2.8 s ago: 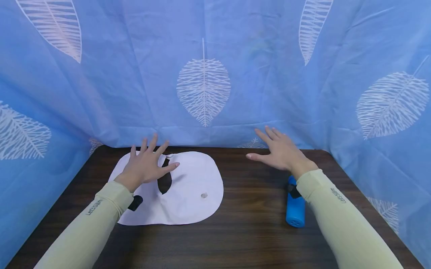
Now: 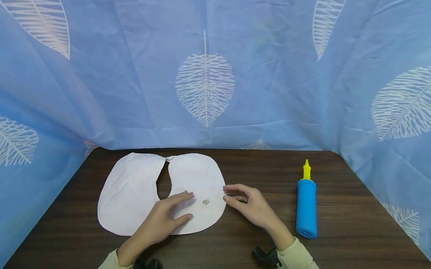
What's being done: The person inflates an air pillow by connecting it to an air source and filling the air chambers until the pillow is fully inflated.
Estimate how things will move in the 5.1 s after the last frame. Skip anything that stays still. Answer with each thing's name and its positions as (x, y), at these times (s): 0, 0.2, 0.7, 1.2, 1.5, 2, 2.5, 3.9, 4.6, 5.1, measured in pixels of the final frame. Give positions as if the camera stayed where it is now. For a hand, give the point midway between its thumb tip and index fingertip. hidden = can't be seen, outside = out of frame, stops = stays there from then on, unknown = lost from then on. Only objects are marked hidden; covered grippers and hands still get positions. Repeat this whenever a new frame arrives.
left hand: (198, 207) (197, 209) (200, 211) (205, 214) stops
right hand: (229, 193) (230, 196) (228, 196) (223, 199) (220, 200) (219, 203) (218, 205) (215, 205) stops

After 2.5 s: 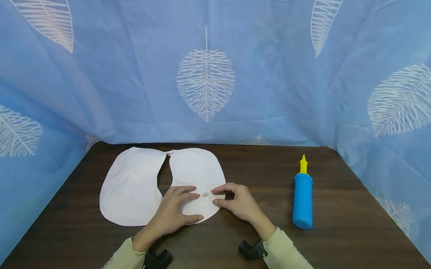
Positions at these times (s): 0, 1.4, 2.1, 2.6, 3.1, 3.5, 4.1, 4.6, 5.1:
right hand: (217, 197) (215, 197) (213, 197) (213, 196) (208, 193) (208, 194) (209, 193) (209, 191) (211, 189)

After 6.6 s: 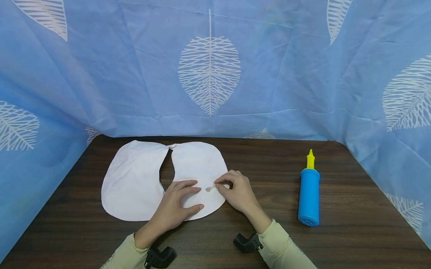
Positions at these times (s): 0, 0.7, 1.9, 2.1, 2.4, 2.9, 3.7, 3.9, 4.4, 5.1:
blue hand pump with yellow nozzle: (310, 190) (310, 190) (310, 190) (310, 190) (310, 190) (310, 190) (310, 189) (311, 189) (313, 190) (323, 191)
right hand: (220, 184) (234, 176) (289, 152) (297, 151) (308, 152) (318, 153) (317, 164) (318, 167) (317, 171) (315, 175)

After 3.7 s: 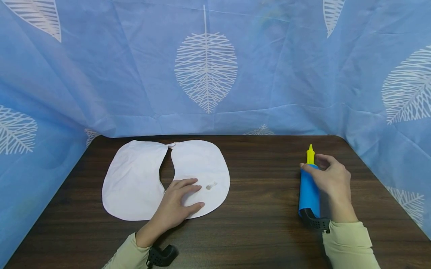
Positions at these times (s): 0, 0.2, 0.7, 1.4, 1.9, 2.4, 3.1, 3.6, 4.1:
blue hand pump with yellow nozzle: (310, 185) (310, 185) (313, 185) (323, 186) (321, 185) (299, 184) (295, 182) stops
right hand: (317, 160) (318, 162) (317, 167) (316, 171) (304, 171) (283, 173) (278, 173) stops

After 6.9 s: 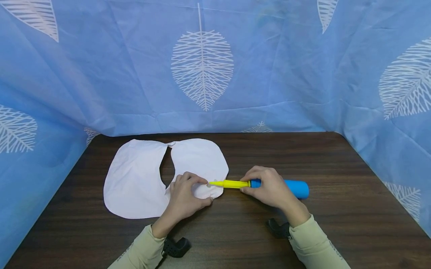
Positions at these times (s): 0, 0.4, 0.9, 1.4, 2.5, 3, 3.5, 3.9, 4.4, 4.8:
left hand: (215, 192) (215, 192) (213, 191) (208, 190) stops

